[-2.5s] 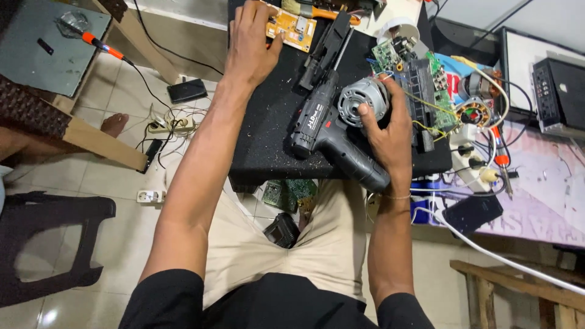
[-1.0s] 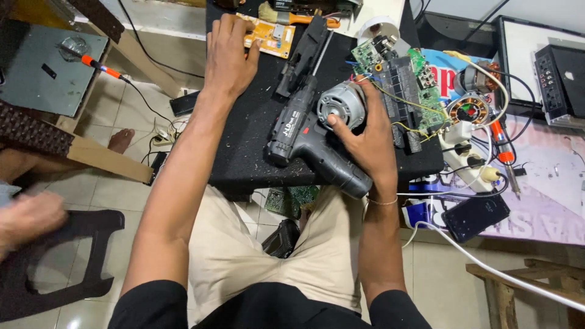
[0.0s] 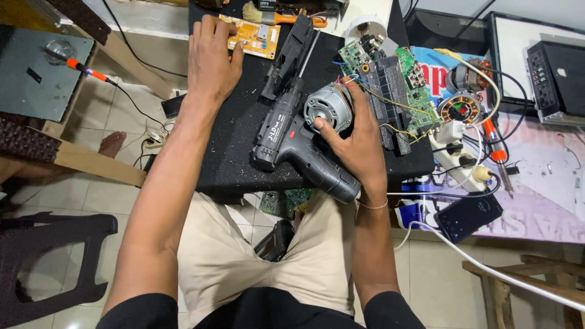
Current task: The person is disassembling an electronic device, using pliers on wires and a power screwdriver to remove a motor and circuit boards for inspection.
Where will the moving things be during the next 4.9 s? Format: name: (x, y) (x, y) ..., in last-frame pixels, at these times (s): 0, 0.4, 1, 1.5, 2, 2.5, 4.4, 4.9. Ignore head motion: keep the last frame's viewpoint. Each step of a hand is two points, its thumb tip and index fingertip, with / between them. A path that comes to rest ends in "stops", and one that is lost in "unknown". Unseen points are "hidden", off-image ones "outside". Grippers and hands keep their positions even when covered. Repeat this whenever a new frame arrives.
left hand: (237, 43)/(232, 30) (237, 45)/(231, 30) (236, 43)/(230, 31) (237, 44)/(231, 30) (231, 34)/(221, 1) (231, 30)/(203, 1) (269, 3)/outside unknown

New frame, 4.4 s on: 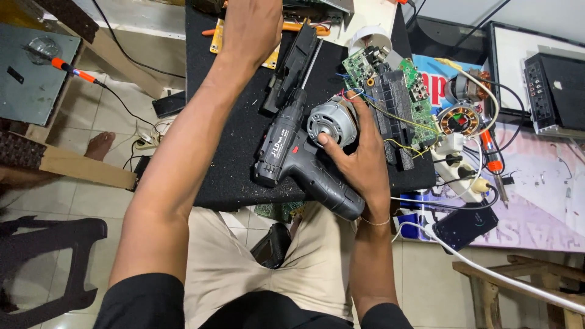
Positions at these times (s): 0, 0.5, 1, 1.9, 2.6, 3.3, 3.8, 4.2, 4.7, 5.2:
vented metal cover with blue label: hidden hidden hidden hidden (262, 3) (269, 17) (279, 23) (264, 24) (265, 17) (265, 33)
right hand: (319, 139)/(350, 94) (319, 141)/(350, 97) (319, 141)/(350, 98) (318, 137)/(348, 96) (321, 145)/(351, 102) (318, 140)/(349, 97) (319, 140)/(352, 96) (319, 138)/(356, 93) (338, 179)/(366, 130) (400, 60)/(414, 39)

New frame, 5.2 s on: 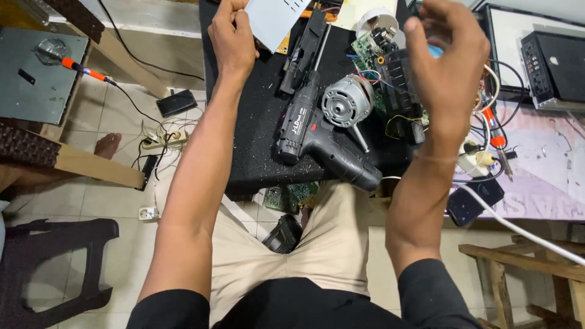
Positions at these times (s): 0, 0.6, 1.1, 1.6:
right hand: (410, 27)/(423, 6) (372, 9)/outside outside outside

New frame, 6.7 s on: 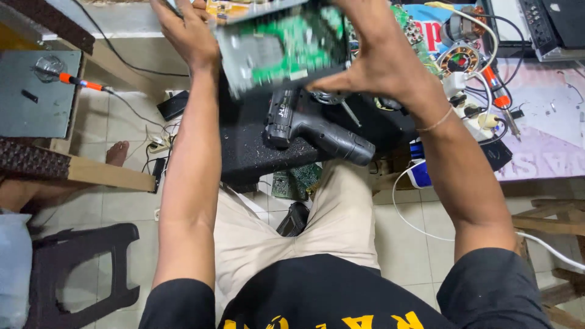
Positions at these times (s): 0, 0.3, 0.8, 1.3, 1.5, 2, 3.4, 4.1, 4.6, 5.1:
vented metal cover with blue label: (172, 5) (178, 18) (191, 48) (233, 55) (238, 60) (247, 63) (251, 82) (256, 87) (249, 87) (244, 83)
set-top box chassis with green circuit board: (285, 48) (277, 96) (271, 93) (272, 101) (272, 101) (272, 101) (272, 101) (268, 107) (264, 110) (269, 107)
left hand: outside (181, 1)/outside (171, 70)/(171, 52) (201, 82)/(194, 69) (204, 89)/(198, 75) (247, 98)/(214, 72) (216, 126)/(193, 97) (249, 142)/(198, 108) (238, 137)/(194, 111) (229, 135)/(188, 113)
right hand: (307, 89)/outside (319, 119)/(284, 49) (308, 104)/(294, 42) (317, 53)/(317, 21) (340, 38)/(310, 45) (307, 7)/(295, 31) (300, 53)/(304, 50) (295, 98)/(285, 39) (296, 49)/(301, 44) (302, 34)/(306, 44)

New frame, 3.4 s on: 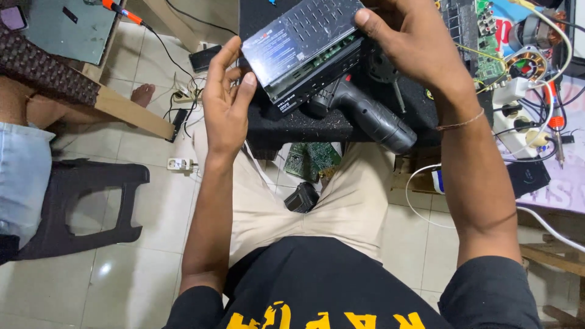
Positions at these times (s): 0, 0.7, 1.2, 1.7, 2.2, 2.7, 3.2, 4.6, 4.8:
vented metal cover with blue label: (302, 38) (307, 44) (298, 43) (292, 39) (294, 43) (291, 60) (284, 62) (314, 119) (311, 118)
set-top box chassis with green circuit board: (315, 75) (316, 68) (310, 70) (314, 69) (310, 70) (310, 77) (305, 75) (339, 129) (338, 128)
left hand: (254, 79)/(238, 42) (286, 102)/(241, 54) (275, 95)/(237, 57) (268, 90)/(230, 58) (270, 91)/(235, 57) (278, 109)/(230, 70) (275, 111)/(248, 84) (275, 153)/(270, 124) (273, 153)/(270, 124)
right hand: (361, 18)/(365, 16) (343, 66)/outside (357, 13)/(362, 9) outside/(364, 13) (358, 5)/(370, 18) (353, 13)/(356, 13) (331, 20)/(333, 12) (357, 109)/(368, 44) (364, 106)/(363, 43)

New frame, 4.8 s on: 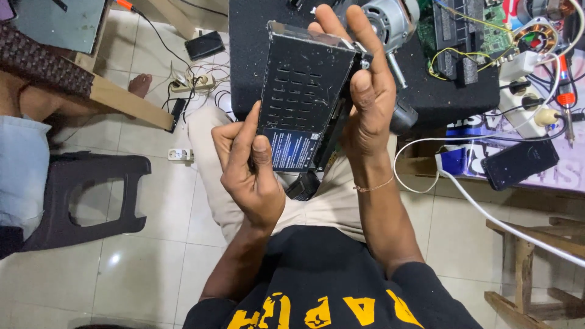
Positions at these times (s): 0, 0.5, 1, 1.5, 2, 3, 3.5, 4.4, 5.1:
vented metal cover with blue label: (302, 99) (300, 97) (311, 93) (311, 95) (311, 89) (332, 106) (327, 103) (302, 107) (287, 120)
set-top box chassis with green circuit board: (329, 108) (321, 106) (304, 93) (308, 95) (308, 89) (319, 95) (321, 96) (312, 109) (300, 120)
left hand: (264, 138)/(259, 107) (265, 135)/(260, 107) (277, 132)/(273, 106) (279, 135)/(275, 107) (279, 127)/(265, 94) (287, 143)/(287, 122) (279, 134)/(279, 108) (271, 126)/(257, 85) (292, 101)/(267, 46)
right hand: (356, 83)/(354, 13) (344, 81)/(335, 33) (348, 80)/(344, 28) (352, 73)/(341, 28) (338, 77)/(341, 27) (377, 104)/(361, 73) (365, 104)/(353, 71) (369, 86)/(322, 67) (340, 60)/(302, 72)

